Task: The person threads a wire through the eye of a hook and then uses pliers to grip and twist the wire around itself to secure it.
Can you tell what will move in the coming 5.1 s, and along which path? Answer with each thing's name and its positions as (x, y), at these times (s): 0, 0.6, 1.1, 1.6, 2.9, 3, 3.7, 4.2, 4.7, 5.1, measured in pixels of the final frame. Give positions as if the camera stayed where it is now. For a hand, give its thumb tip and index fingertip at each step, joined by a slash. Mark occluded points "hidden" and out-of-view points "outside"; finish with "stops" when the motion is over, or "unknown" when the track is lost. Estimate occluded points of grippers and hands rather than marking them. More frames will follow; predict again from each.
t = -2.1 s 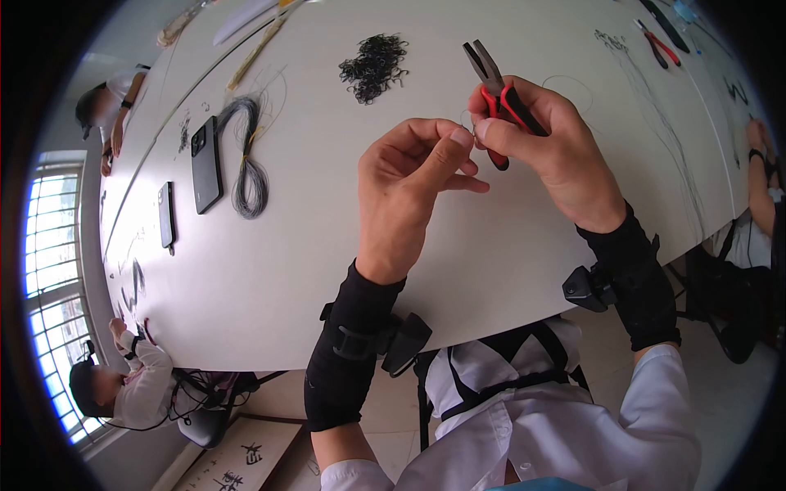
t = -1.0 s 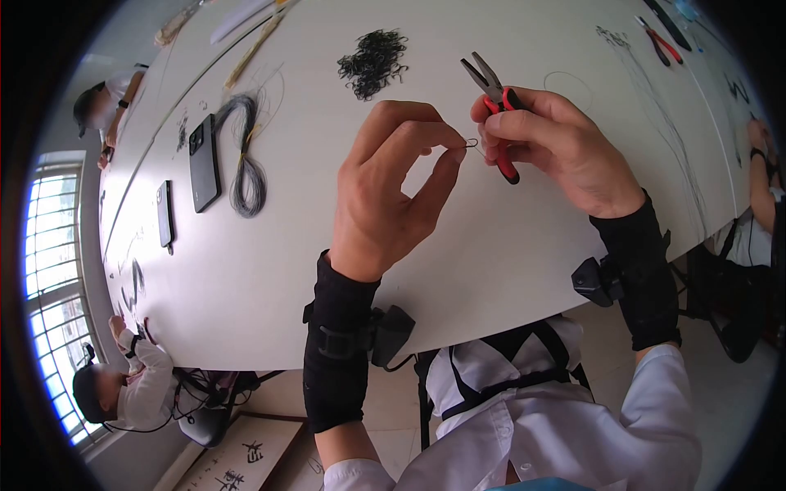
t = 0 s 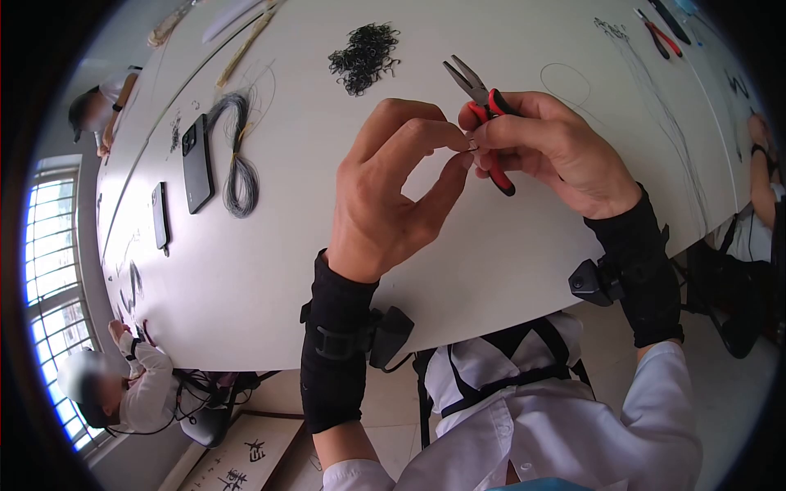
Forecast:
red and black flat-nose pliers: (485, 103) (516, 147) (513, 113) (518, 139) (510, 126) (505, 124) (495, 106) (487, 105) (494, 105) (493, 119)
small black fishing hook: (474, 146) (455, 132) (451, 127) (463, 140) (482, 148) (480, 148) (471, 123) (460, 123) (461, 120) (461, 127)
left hand: (453, 159)/(459, 143) (434, 144)/(439, 127) (439, 144)/(433, 129) (439, 151)/(448, 139) (457, 155)/(460, 140) (456, 159)/(458, 140) (462, 131)/(462, 125) (447, 125)/(458, 126) (447, 127)/(461, 127) (443, 131)/(462, 131)
right hand: (489, 132)/(462, 127) (504, 161)/(513, 152) (496, 138)/(506, 142) (515, 162)/(531, 133) (498, 145)/(501, 159) (491, 143)/(491, 164) (485, 119)/(483, 142) (472, 125)/(464, 138) (476, 124)/(478, 125) (472, 138)/(479, 124)

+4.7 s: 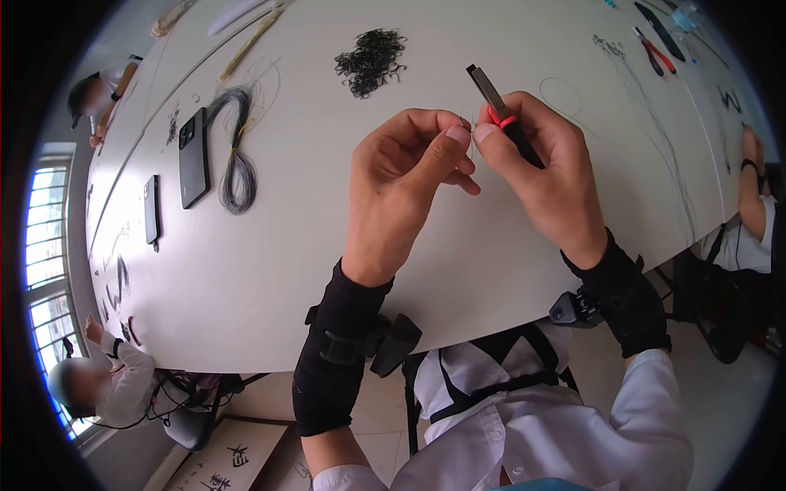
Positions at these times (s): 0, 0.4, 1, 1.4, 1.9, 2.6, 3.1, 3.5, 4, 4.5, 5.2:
red and black flat-nose pliers: (500, 113) (498, 126) (499, 111) (504, 111) (497, 129) (503, 113) (497, 112) (493, 116) (493, 119) (474, 140) (482, 132)
thin wire strand: (540, 88) (540, 89) (541, 88) (541, 88) (544, 90) (543, 87) (542, 88) (541, 88) (541, 90) (542, 127) (541, 95)
left hand: (455, 131)/(467, 132) (451, 134)/(469, 135) (460, 133)/(470, 131) (461, 134)/(471, 131) (452, 134)/(472, 131) (454, 125)/(474, 130) (450, 123)/(471, 132) (452, 129)/(471, 135) (433, 115)/(436, 121) (429, 121)/(421, 120) (440, 120)/(441, 128)
right hand: (483, 130)/(483, 131) (478, 143)/(484, 130) (488, 128)/(476, 147) (485, 129)/(482, 136) (480, 145)/(486, 127) (486, 128)/(482, 136) (482, 129)/(478, 137) (480, 135)/(473, 147) (490, 123)/(485, 153) (468, 141)/(483, 173) (472, 136)/(484, 167)

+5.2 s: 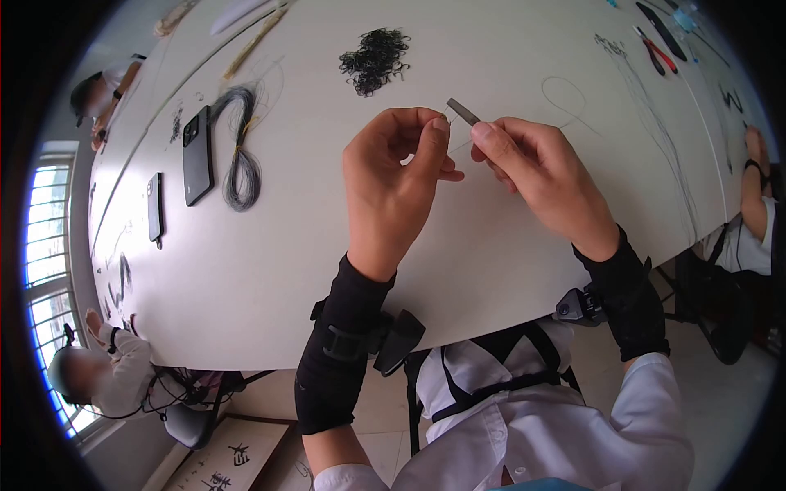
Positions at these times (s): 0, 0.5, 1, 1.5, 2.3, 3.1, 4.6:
red and black flat-nose pliers: (485, 130) (500, 113) (500, 116) (529, 140) (557, 127) (576, 140) (566, 175)
small black fishing hook: hidden (473, 131) (470, 131) (449, 127) hidden (507, 128) (532, 151)
thin wire strand: (544, 93) (547, 89) (541, 91) (497, 108) (549, 94) (546, 102) (541, 81)
left hand: (444, 118)/(445, 125) (458, 126)/(474, 135) (447, 123)/(466, 139) (445, 116)/(451, 137) (515, 163)/(526, 157) (463, 111)/(474, 128) (520, 154)/(527, 142)
right hand: (475, 134)/(488, 165) (486, 125)/(486, 149) (493, 131)/(499, 142) (533, 158)/(540, 156) (560, 155)/(562, 150) (582, 162)/(594, 150) (573, 199)/(574, 164)

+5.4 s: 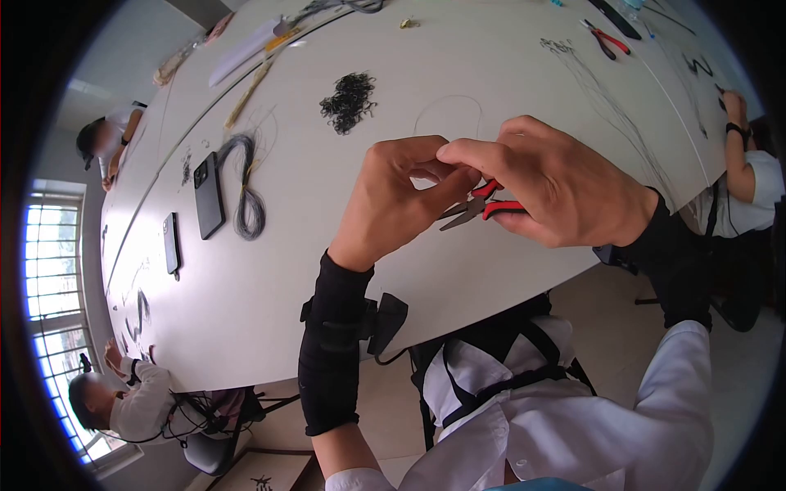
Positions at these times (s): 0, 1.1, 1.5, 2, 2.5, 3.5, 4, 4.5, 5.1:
red and black flat-nose pliers: (481, 205) (432, 116) (444, 91) (445, 104) (442, 111) (438, 123) (447, 123) (454, 139) (454, 147)
small black fishing hook: hidden hidden (419, 111) (424, 126) (426, 138) (426, 151) (423, 151) (410, 147) (413, 157)
thin wire strand: (467, 97) (416, 149) (405, 154) (410, 136) (392, 158) (426, 184) (443, 176) (434, 179) (435, 181)
left hand: (463, 173)/(468, 171) (372, 120)/(395, 108) (374, 120)/(360, 89) (401, 146)/(399, 126) (409, 150)/(406, 136) (414, 159)/(410, 144) (407, 157)/(402, 148) (392, 156)/(393, 143) (393, 162)/(395, 149)
right hand: (499, 205)/(455, 157) (428, 135)/(427, 96) (430, 123)/(427, 88) (437, 134)/(427, 106) (438, 140)/(424, 126) (439, 154)/(419, 139) (438, 142)/(434, 130) (442, 155)/(455, 138) (442, 162)/(458, 145)

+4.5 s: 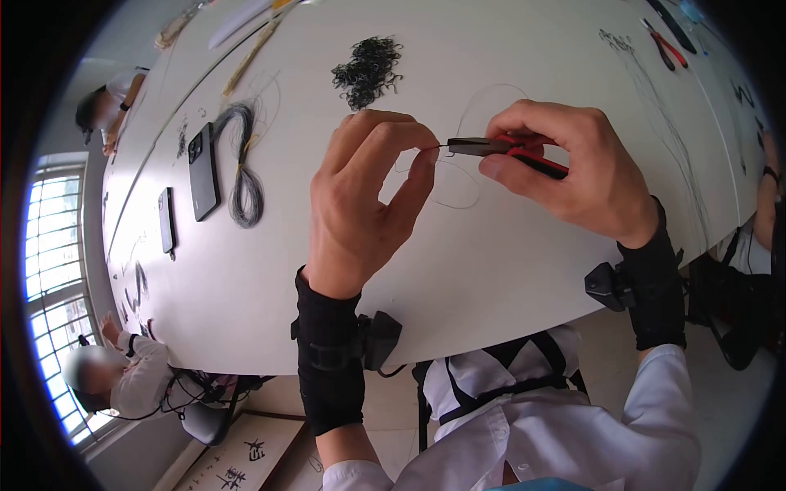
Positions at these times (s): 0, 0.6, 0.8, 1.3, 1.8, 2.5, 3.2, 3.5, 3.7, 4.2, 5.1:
red and black flat-nose pliers: (506, 146) (503, 155) (504, 161) (509, 170) (491, 129) (501, 130) (504, 162) (512, 155) (506, 162) (508, 165) (509, 178)
small black fishing hook: (447, 149) (449, 161) (451, 167) (453, 176) (471, 168) (464, 167) (459, 169) (452, 171) (455, 171) (459, 175) (461, 188)
left hand: (422, 156)/(425, 143) (421, 164)/(427, 151) (422, 170)/(428, 158) (427, 182)/(425, 168) (450, 173)/(443, 162) (440, 173)/(442, 158) (435, 171)/(438, 160) (428, 173)/(435, 162) (432, 175)/(436, 163) (436, 176)/(443, 165) (436, 186)/(446, 178)
right hand: (489, 166)/(506, 144) (487, 174)/(507, 152) (493, 180)/(508, 160) (497, 194)/(504, 175) (488, 161)/(465, 149) (492, 142)/(487, 142) (497, 169)/(509, 164) (503, 163)/(514, 158) (496, 168)/(505, 162) (494, 171)/(507, 168) (495, 187)/(506, 182)

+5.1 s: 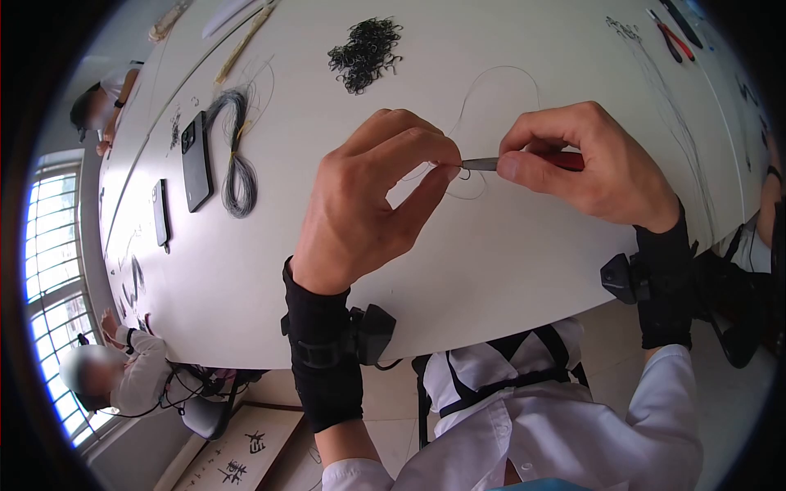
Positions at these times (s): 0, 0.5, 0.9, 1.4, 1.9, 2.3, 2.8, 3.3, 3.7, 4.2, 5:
red and black flat-nose pliers: (516, 162) (516, 159) (514, 159) (515, 162) (512, 165) (510, 168) (512, 173) (483, 128) (497, 100) (503, 95) (529, 92)
small black fishing hook: (464, 172) (463, 171) (465, 171) (465, 175) (465, 176) (463, 179) (464, 184) (466, 158) (467, 133) (478, 122) (485, 118)
thin wire strand: (484, 189) (483, 187) (482, 187) (482, 188) (479, 188) (477, 188) (477, 190) (469, 197) (446, 145) (469, 203) (480, 187)
right hand: (501, 170)/(512, 167) (501, 165)/(512, 166) (501, 162)/(513, 167) (500, 169)/(513, 170) (498, 171)/(512, 171) (496, 175)/(511, 174) (499, 180)/(512, 183) (483, 165)/(465, 149) (484, 137)/(466, 120) (505, 126)/(464, 110) (501, 120)/(502, 76)

